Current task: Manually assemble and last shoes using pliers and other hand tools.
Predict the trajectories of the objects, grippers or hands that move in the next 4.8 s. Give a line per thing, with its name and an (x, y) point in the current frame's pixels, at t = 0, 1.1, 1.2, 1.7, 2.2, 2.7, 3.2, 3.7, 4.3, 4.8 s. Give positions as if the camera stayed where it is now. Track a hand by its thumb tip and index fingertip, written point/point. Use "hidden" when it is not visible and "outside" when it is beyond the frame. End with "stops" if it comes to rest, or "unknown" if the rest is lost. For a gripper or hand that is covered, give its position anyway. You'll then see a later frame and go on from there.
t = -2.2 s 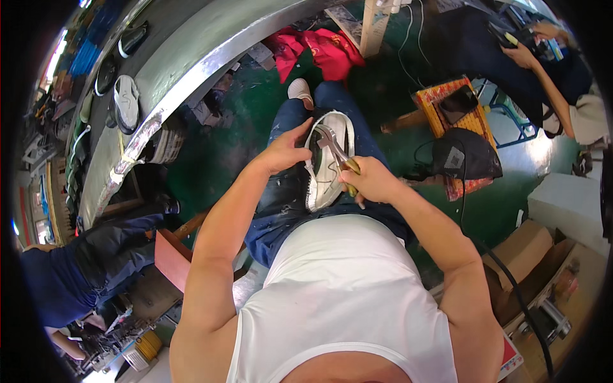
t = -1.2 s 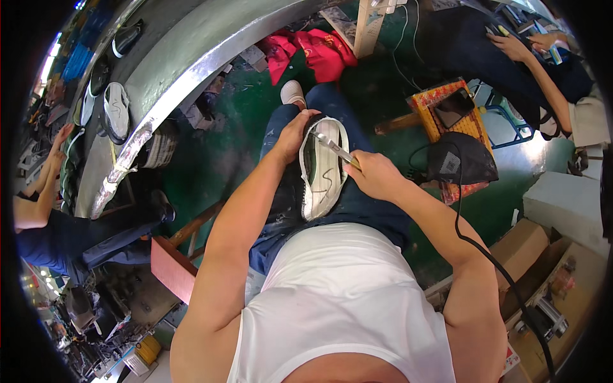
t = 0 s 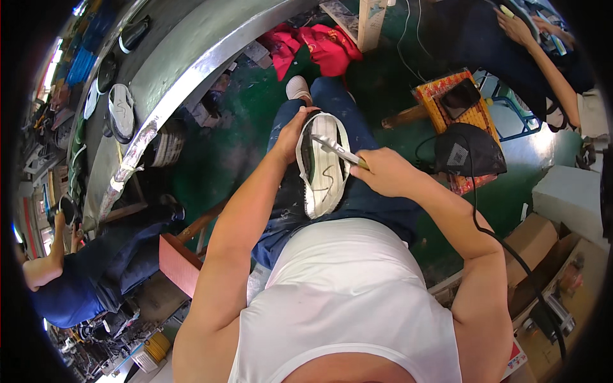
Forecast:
lasting pliers with brass-colored handles: (345, 154) (375, 130) (369, 129) (365, 169) (348, 170) (351, 172) (340, 128) (365, 136) (336, 135) (333, 122)
black ankle boot with white insole: (322, 165) (339, 170) (334, 169) (299, 173) (293, 174) (288, 176) (296, 178) (319, 160) (328, 156) (326, 153)
left hand: (302, 106)/(320, 111) (343, 190)/(318, 127) (337, 185)/(329, 133) (278, 145)/(278, 119) (266, 174)/(263, 121) (270, 158)/(262, 127) (296, 193)/(269, 150) (294, 146)/(295, 112) (312, 120)/(309, 112) (308, 117)/(310, 111)
right hand: (354, 168)/(362, 166) (366, 152)/(363, 148) (362, 149)/(358, 147) (364, 190)/(361, 181) (350, 190)/(349, 187) (352, 189)/(352, 188) (330, 157)/(330, 142) (367, 155)/(360, 139) (339, 138)/(328, 147) (333, 128)/(330, 137)

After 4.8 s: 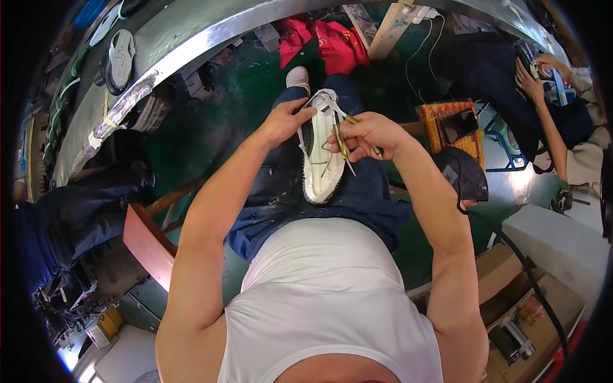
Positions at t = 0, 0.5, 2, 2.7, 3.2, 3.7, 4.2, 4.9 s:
lasting pliers with brass-colored handles: (340, 120) (348, 138) (339, 145) (361, 153) (355, 147) (373, 149) (371, 143) (351, 119)
black ankle boot with white insole: (322, 149) (320, 153) (326, 154) (320, 154) (318, 154) (319, 143) (300, 138) (309, 164)
left hand: (313, 110)/(314, 104) (318, 107)/(320, 97) (308, 94)/(314, 95) (306, 153)/(309, 137) (304, 164)/(312, 139) (318, 159)/(298, 127) (276, 186)/(262, 132) (292, 210)/(273, 153)
right hand: (340, 125)/(333, 134) (349, 152)/(338, 152) (337, 160)/(344, 166) (352, 160)/(354, 168) (342, 163)/(348, 161) (363, 166)/(362, 161) (361, 160)/(361, 153) (333, 153)/(342, 134)

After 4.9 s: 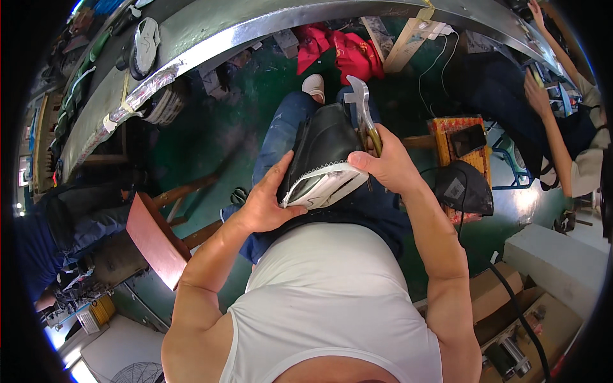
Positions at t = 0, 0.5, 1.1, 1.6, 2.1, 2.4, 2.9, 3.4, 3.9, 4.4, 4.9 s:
lasting pliers with brass-colored handles: (367, 123) (373, 123) (379, 142) (381, 138) (394, 146) (400, 148) (371, 176) (346, 173) (338, 165) (334, 144) (405, 145)
black ankle boot with white insole: (324, 163) (305, 160) (108, 86) stops
black ankle boot with white insole: (143, 48) (143, 48) (143, 48) (135, 48) (318, 144) (343, 159) (328, 165) (304, 173) (300, 170) (306, 162) (338, 143)
left hand: (302, 209)/(289, 150) (296, 199)/(278, 148) (109, 93)/(101, 100) (157, 45)/(141, 64) (323, 163)/(297, 127) (345, 144)/(320, 115) (330, 135)/(320, 92) (304, 145)/(305, 112) (299, 137)/(300, 112) (307, 137)/(303, 109) (328, 178)/(314, 137)
right hand: (348, 153)/(356, 137) (364, 139)/(361, 131) (371, 147)/(370, 152) (377, 146)/(376, 150) (390, 148)/(386, 149) (396, 167)/(392, 154) (371, 206)/(365, 190) (354, 199)/(344, 201) (343, 182)/(348, 179) (342, 159)/(348, 166) (408, 158)/(395, 159)

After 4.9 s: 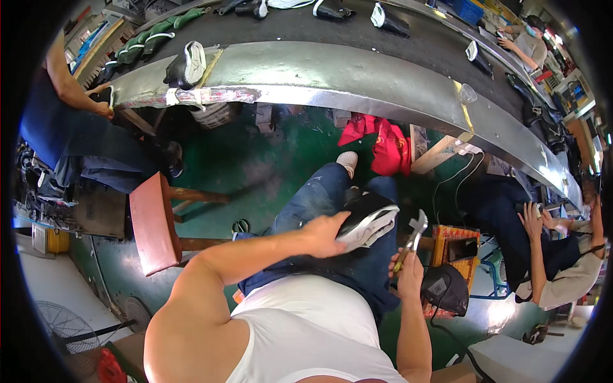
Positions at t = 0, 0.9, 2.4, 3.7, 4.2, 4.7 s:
lasting pliers with brass-colored handles: (412, 241) (408, 238) (390, 246) (388, 239) (397, 210) (389, 221)
black ankle boot with white insole: (366, 222) (364, 240) (375, 237) (370, 229) stops
left hand: (344, 247)/(345, 209) (384, 234)/(385, 217) (361, 238)/(360, 235) (365, 231)/(376, 206) (367, 230)/(380, 211) (369, 230)/(352, 199)
right hand: (411, 252)/(399, 250) (391, 246)/(394, 242) (395, 265)/(403, 265) (384, 250)/(379, 256) (399, 216)/(398, 232) (391, 229)/(395, 238)

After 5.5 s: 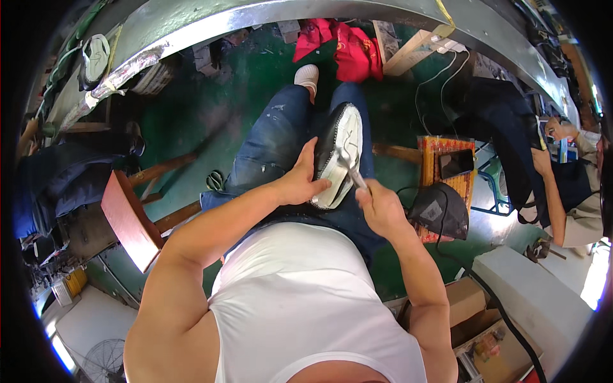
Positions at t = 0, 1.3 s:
black ankle boot with white insole: (337, 157) (323, 160)
right hand: (358, 189)/(364, 192) (364, 201)/(362, 178)

